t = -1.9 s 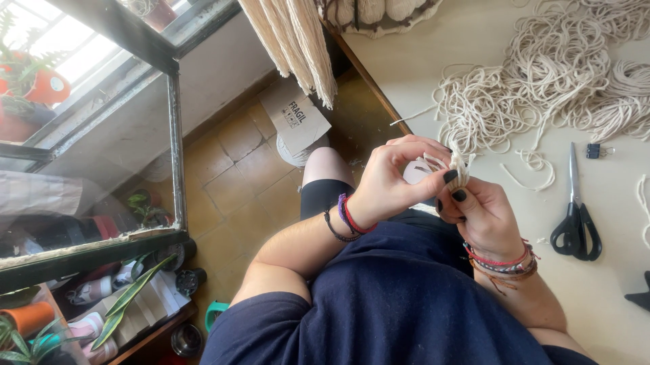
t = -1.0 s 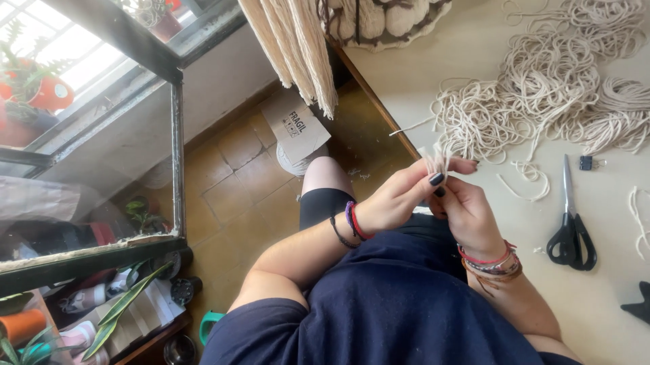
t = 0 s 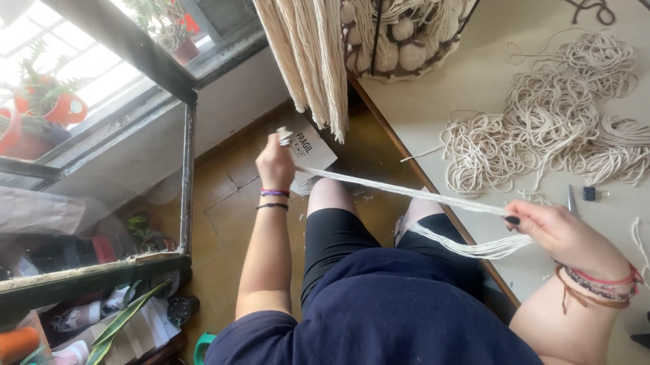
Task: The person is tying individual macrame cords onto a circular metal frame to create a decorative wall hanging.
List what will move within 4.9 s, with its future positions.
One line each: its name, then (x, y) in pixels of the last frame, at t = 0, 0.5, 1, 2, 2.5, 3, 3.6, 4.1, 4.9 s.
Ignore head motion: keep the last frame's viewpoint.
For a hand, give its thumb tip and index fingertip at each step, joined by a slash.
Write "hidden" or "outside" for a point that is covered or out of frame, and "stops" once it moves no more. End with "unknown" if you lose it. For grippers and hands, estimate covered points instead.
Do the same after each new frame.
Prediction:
bundle of cream macrame cords: (427, 197) (470, 196) (472, 176) (368, 138) (368, 145) (369, 148) (368, 151) (337, 114) outside
left hand: (284, 142)/(283, 132) (463, 207)/(471, 179) (486, 131)/(504, 152) (249, 55)/(249, 80) (254, 77)/(254, 98) (252, 87)/(257, 98) (254, 106)/(259, 104) (332, 95)/(334, 80) outside
right hand: (521, 222)/(506, 219) (477, 194)/(474, 185) (446, 196)/(450, 214) (481, 182)/(479, 208) (477, 187)/(480, 203) (480, 196)/(483, 211) (493, 196)/(489, 206) (468, 172)/(462, 127) (426, 81)/(410, 91)

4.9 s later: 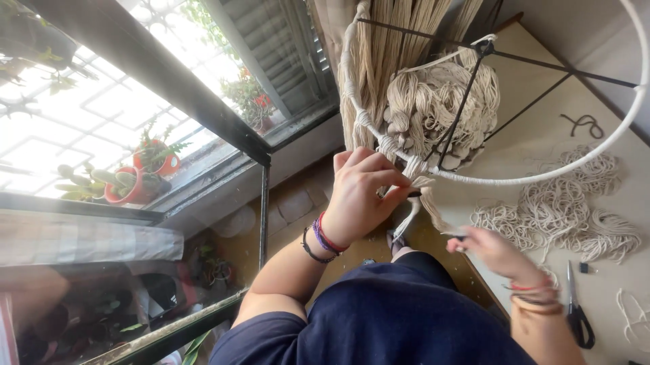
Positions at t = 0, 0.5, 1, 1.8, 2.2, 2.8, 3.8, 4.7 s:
bundle of cream macrame cords: (430, 206) (433, 108) (391, 139) (392, 167) (397, 182) (417, 162) (424, 162) (381, 185)
left hand: (412, 192)/(407, 188) (399, 177)/(396, 176) (389, 178)/(389, 180) (398, 189)/(394, 176) (389, 193)/(377, 177) (429, 171)/(428, 163) (435, 172)/(437, 156) (445, 237)/(442, 233)
right hand: (463, 241)/(450, 238) (476, 73)/(461, 75) (409, 118)/(401, 119) (402, 154)/(390, 152) (422, 166)/(415, 157) (432, 161)/(430, 148) (435, 160)/(432, 158) (470, 267)/(469, 245)

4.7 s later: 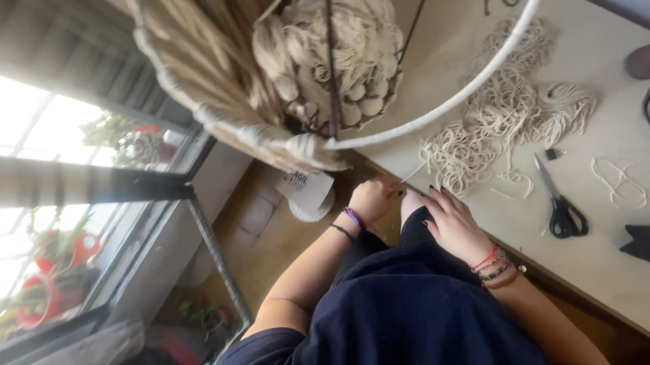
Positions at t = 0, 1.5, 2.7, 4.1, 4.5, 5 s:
thin bunch of cream macrame cords: hidden (503, 228) (469, 227) (479, 194) (477, 207) (507, 222)
left hand: (398, 193)/(395, 188) (489, 254)/(502, 207) (465, 235)/(471, 233) (479, 198)/(479, 196) (484, 195)/(485, 191) (419, 165)/(419, 170)
right hand: (428, 221)/(421, 196) (511, 227)/(502, 231) (468, 216)/(464, 216) (480, 190)/(473, 190) (481, 193)/(473, 197) (522, 206)/(524, 199)

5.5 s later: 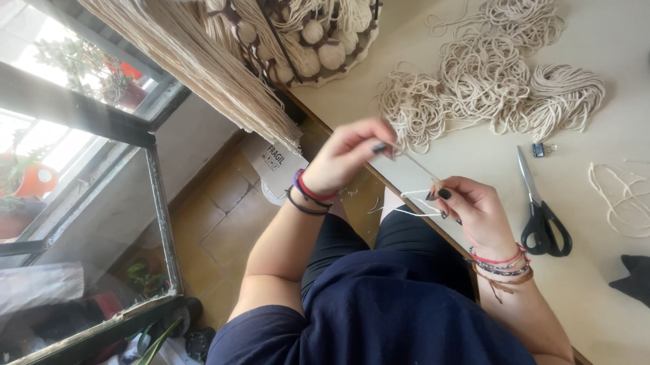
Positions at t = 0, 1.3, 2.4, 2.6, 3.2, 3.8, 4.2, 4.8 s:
thin bunch of cream macrame cords: (425, 188) (405, 211) (430, 199) (433, 200) (428, 152) (450, 196) (449, 207) (461, 155)
left hand: (381, 143)/(395, 150) (410, 200)/(407, 194) (385, 97)/(377, 97) (388, 94)/(388, 90) (437, 110)/(441, 112) (428, 127)/(432, 123) (425, 141)/(421, 140) (454, 136)/(460, 101)
right hand: (442, 188)/(434, 198) (410, 203)/(408, 209) (447, 182)/(436, 190) (455, 177)/(444, 184) (448, 132)/(441, 124) (476, 182)/(467, 192) (468, 191)/(456, 199) (480, 136)/(472, 139)

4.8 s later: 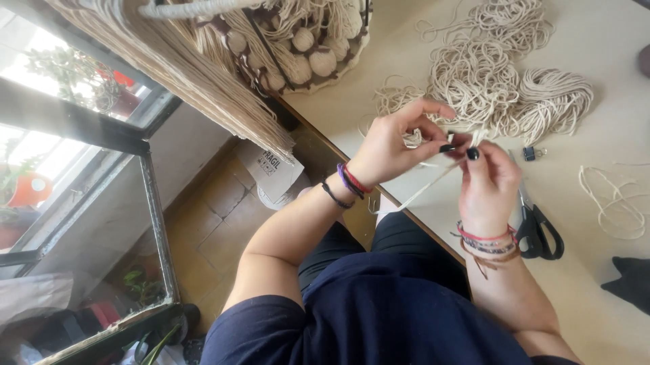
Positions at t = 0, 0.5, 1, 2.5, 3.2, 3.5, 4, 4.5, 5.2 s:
thin bunch of cream macrame cords: (452, 167) (429, 165) (496, 171) (481, 199) (455, 186) (486, 184) (506, 193) (466, 213) (415, 194)
small tangled pile of cream cords: (402, 106) (402, 106) (402, 106) (402, 106) (411, 136) (403, 137) (389, 130) (378, 95) (376, 118)
left hand: (445, 149)/(450, 115) (441, 122)/(438, 75) (420, 128)/(424, 135) (425, 171)/(426, 178) (406, 163)/(413, 143) (372, 125)/(375, 115) (410, 172)/(443, 153) (393, 129)/(400, 124) (416, 129)/(412, 126)
right hand: (472, 147)/(463, 150) (444, 125)/(435, 139) (526, 136)/(521, 134) (512, 197)/(506, 187) (475, 172)/(464, 167) (525, 193)/(521, 177) (567, 209)/(556, 207) (503, 240)/(486, 236) (429, 162)/(420, 171)

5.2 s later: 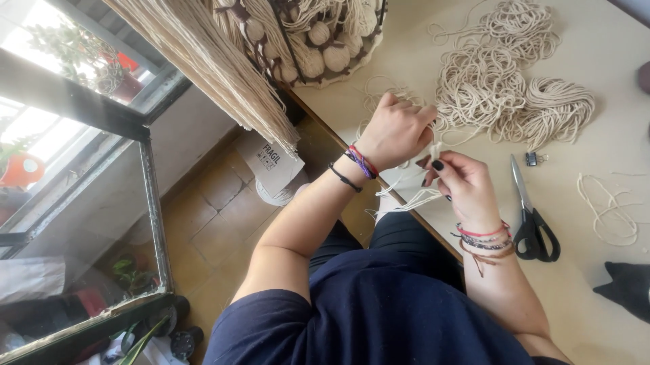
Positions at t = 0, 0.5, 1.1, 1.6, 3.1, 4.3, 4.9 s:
thin bunch of cream macrame cords: (421, 191) (481, 220) (475, 213) (458, 219) (458, 221) (412, 214) (441, 224)
small tangled pile of cream cords: (398, 106) (413, 109) stops
left hand: (426, 127)/(422, 124) (405, 105)/(408, 100) (383, 151)/(428, 132) (425, 152)/(429, 143) (395, 139)/(411, 106) (418, 193)/(421, 190) (422, 232)/(431, 229)
right hand: (438, 160)/(427, 168) (508, 246)/(507, 245) (502, 221)/(491, 218) (484, 207)/(482, 197) (496, 221)/(487, 215) (421, 201)/(414, 205) (472, 201)/(463, 209)

